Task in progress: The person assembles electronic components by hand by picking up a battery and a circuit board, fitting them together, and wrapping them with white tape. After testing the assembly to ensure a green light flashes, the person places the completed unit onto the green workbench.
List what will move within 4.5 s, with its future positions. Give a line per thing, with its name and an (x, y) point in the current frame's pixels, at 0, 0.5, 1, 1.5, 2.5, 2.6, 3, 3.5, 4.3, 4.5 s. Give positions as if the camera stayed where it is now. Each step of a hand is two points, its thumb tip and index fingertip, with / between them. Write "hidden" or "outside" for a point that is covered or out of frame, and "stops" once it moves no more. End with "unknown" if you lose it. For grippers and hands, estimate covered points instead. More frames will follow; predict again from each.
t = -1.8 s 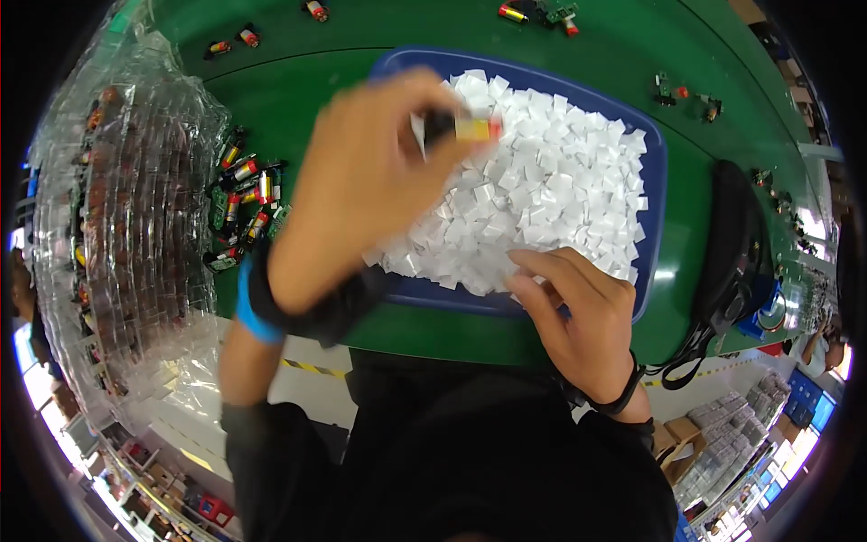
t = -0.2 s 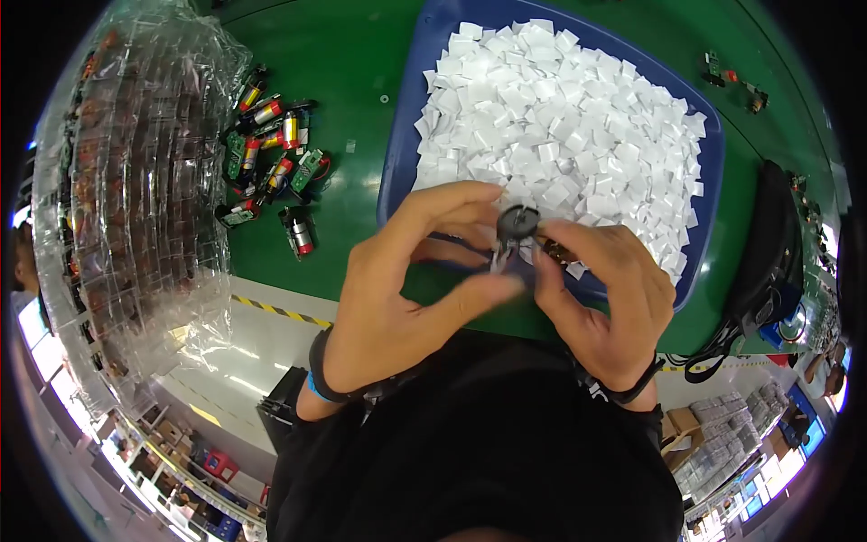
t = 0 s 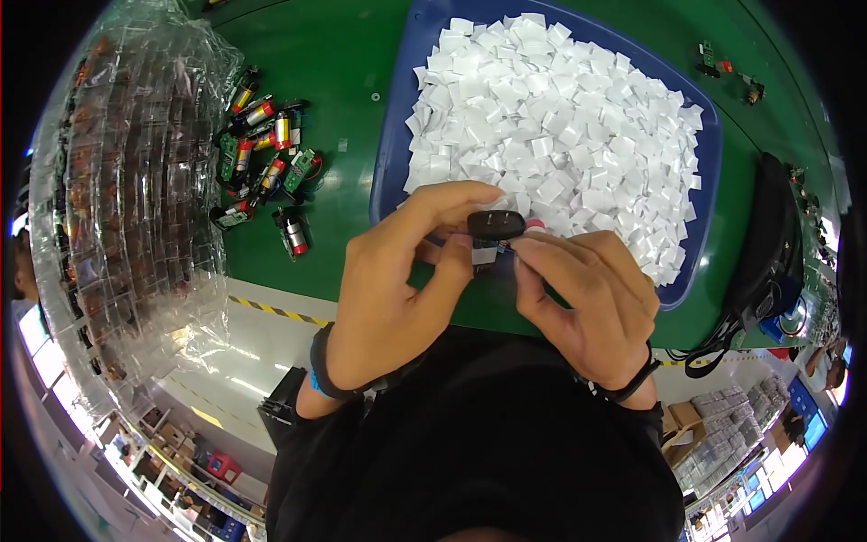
battery and circuit board assembly: (501, 230) (518, 251) (516, 240) (514, 239) (512, 277) (525, 276) (517, 285) (518, 283) (541, 255) (535, 249)
small white tape backing square: (484, 255) (518, 281) (544, 267) (634, 233) hidden hidden hidden hidden hidden hidden
left hand: (462, 247)/(485, 191) (495, 276)/(505, 211) (498, 266)/(498, 213) (506, 278)/(496, 228) (495, 271)/(500, 242) (508, 309)/(512, 262) (490, 308)/(505, 244) (506, 311)/(526, 237) (517, 281)/(543, 229) (528, 280)/(540, 223)
right hand: (545, 244)/(541, 231) (548, 240)/(561, 201) (551, 285)/(564, 267) (595, 197)/(601, 178) (538, 291)/(540, 238) (549, 287)/(556, 239) (551, 309)/(553, 282) (542, 316)/(550, 293) (570, 265)/(577, 252) (559, 264)/(564, 249)

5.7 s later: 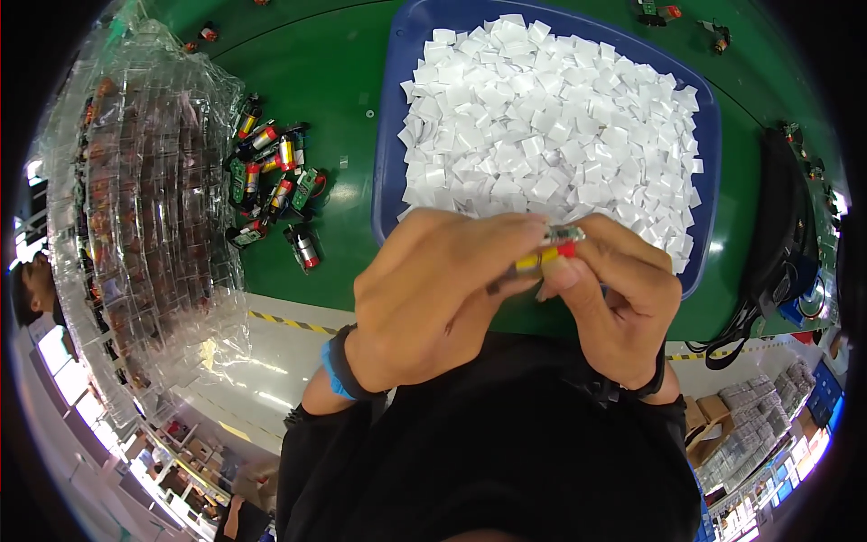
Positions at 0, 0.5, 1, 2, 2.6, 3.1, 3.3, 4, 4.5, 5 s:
battery and circuit board assembly: (542, 256) (538, 216) (538, 222) outside hidden hidden hidden hidden hidden hidden
battery and circuit board assembly: hidden hidden hidden outside (507, 223) (504, 254) (512, 250) (523, 244) (518, 278) (520, 277)
left hand: (510, 265)/(522, 227) (507, 242)/(515, 202) (505, 254)/(506, 224) outside (492, 265)/(494, 257) (500, 302)/(493, 252) (512, 299)/(497, 249) (507, 268)/(506, 245) (507, 259)/(501, 246) (510, 314)/(495, 248)
right hand: (536, 269)/(539, 250) (543, 267)/(559, 241) (532, 259)/(543, 240) (577, 280)/(576, 271) (549, 252)/(560, 218) (533, 291)/(544, 261) (537, 283)/(548, 248) (651, 194)/(658, 170) (544, 291)/(535, 240) (556, 298)/(544, 257)

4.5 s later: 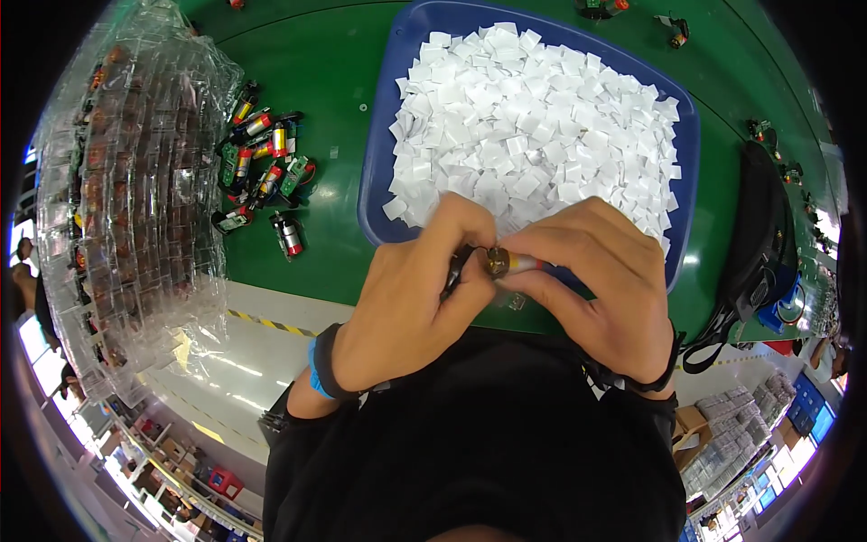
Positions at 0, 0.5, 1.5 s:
battery and circuit board assembly: (501, 267) (502, 267) (523, 256)
left hand: (491, 249)/(485, 236) (491, 305)/(479, 239) (498, 279)/(529, 234)
right hand: (525, 281)/(519, 229) (537, 290)/(526, 247) (540, 273)/(558, 259)

